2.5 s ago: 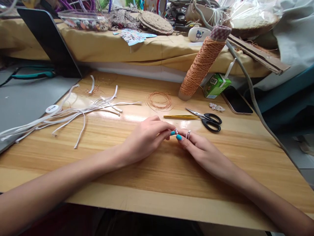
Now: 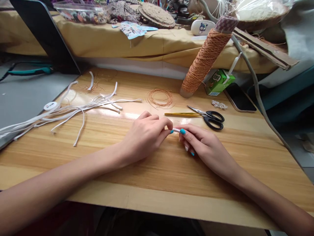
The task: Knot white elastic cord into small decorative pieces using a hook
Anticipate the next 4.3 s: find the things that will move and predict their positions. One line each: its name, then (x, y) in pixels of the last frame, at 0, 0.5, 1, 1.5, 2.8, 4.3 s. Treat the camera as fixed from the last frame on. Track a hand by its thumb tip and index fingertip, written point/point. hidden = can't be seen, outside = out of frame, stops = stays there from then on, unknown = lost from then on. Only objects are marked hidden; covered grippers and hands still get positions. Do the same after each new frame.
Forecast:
small bunch of short white cords: (177, 130) (176, 131) (176, 131) (175, 133) (178, 132) (181, 140)
left hand: (170, 128)/(169, 130) (168, 129)/(169, 132) (170, 130)/(169, 132) (169, 132)/(171, 132) (176, 132)/(175, 139) (178, 133)/(181, 134)
right hand: (182, 132)/(172, 132) (181, 131)/(171, 132) (184, 134)/(171, 132) (183, 135)/(173, 136) (188, 136)/(182, 134) (186, 138)/(178, 139)

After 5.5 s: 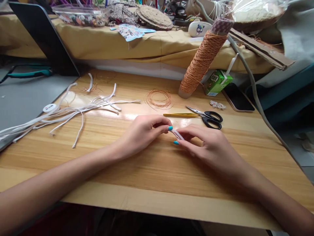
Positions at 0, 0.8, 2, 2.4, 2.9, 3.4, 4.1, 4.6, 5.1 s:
small bunch of short white cords: (177, 135) (179, 137) (181, 137) (182, 136) (182, 137) (180, 137) (178, 136) (177, 141) (181, 143)
left hand: (167, 127)/(171, 130) (170, 128)/(175, 128) (167, 129)/(172, 118) (170, 128)/(173, 121) (171, 125)/(171, 123) (169, 124)/(170, 126) (170, 126)/(171, 127) (171, 131)/(175, 124) (173, 131)/(174, 127)
right hand: (179, 140)/(170, 135) (177, 139)/(172, 139) (177, 134)/(172, 138) (179, 134)/(175, 135) (179, 132)/(170, 135) (180, 136)/(168, 131) (179, 134)/(168, 129) (175, 136)/(172, 141) (176, 138)/(174, 146)

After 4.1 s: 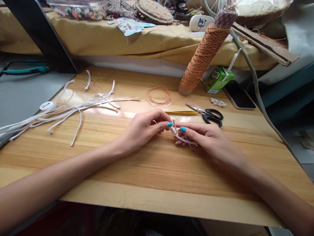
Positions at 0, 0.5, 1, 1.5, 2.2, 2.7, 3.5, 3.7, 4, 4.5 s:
small bunch of short white cords: (178, 134) (177, 139) (181, 141) (182, 144) (180, 135) (178, 138) (177, 137) (178, 136) (184, 146) (187, 149)
left hand: (170, 124)/(171, 125) (171, 129)/(175, 122) (173, 129)/(175, 124) (172, 130)/(178, 127) (170, 128)/(172, 127) (172, 128)/(176, 129) (173, 130)/(178, 125) (175, 132)/(182, 124) (178, 139)/(181, 138) (177, 140)/(180, 143)
right hand: (179, 132)/(168, 127) (175, 134)/(172, 139) (176, 136)/(174, 144) (173, 140)/(176, 153) (177, 139)/(169, 142) (178, 136)/(168, 138) (176, 140)/(174, 148) (177, 140)/(175, 147) (180, 145)/(180, 152) (181, 145)/(178, 153)

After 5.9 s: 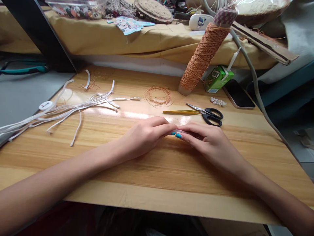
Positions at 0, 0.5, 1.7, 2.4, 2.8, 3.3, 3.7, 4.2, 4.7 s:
right hand: (179, 133)/(171, 133) (179, 134)/(170, 130) (178, 133)/(171, 137) (179, 131)/(174, 133) (179, 133)/(175, 140) (177, 136)/(176, 146) (181, 135)/(173, 134) (180, 136)/(177, 136) (181, 135)/(176, 129)

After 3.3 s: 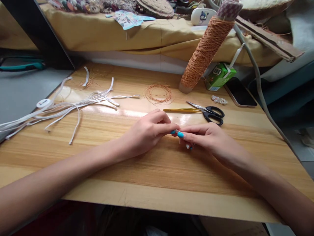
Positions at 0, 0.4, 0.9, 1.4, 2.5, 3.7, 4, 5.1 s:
small bunch of short white cords: (179, 132) (178, 131) (178, 131) (176, 129) (173, 130) (170, 132) (171, 133) (185, 144)
left hand: (172, 128)/(179, 130) (170, 128)/(179, 126) (172, 129)/(179, 126) (172, 130)/(174, 127) (170, 130)/(166, 129) (163, 132)/(160, 134) (168, 131)/(161, 133) (174, 127)/(177, 126)
right hand: (177, 135)/(177, 144) (181, 133)/(174, 133) (181, 135)/(178, 135) (182, 134)/(176, 128) (178, 133)/(176, 133) (179, 134)/(175, 136) (178, 135)/(174, 135) (178, 133)/(173, 140)

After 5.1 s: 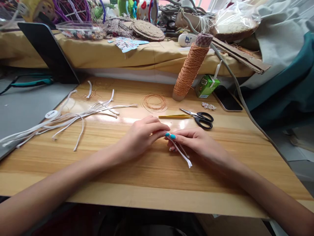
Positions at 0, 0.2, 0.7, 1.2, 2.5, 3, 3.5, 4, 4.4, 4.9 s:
small bunch of short white cords: (177, 146) (176, 144) (171, 134) (172, 138) (169, 137) (168, 136) (168, 135) stops
right hand: (170, 136)/(166, 143) (170, 136)/(167, 143) (172, 138)/(165, 133) (169, 140)/(166, 148) (169, 140)/(164, 148) (168, 141)/(162, 146) (169, 140)/(162, 142) (169, 139)/(160, 135) (168, 137)/(165, 137) (169, 138)/(162, 139)

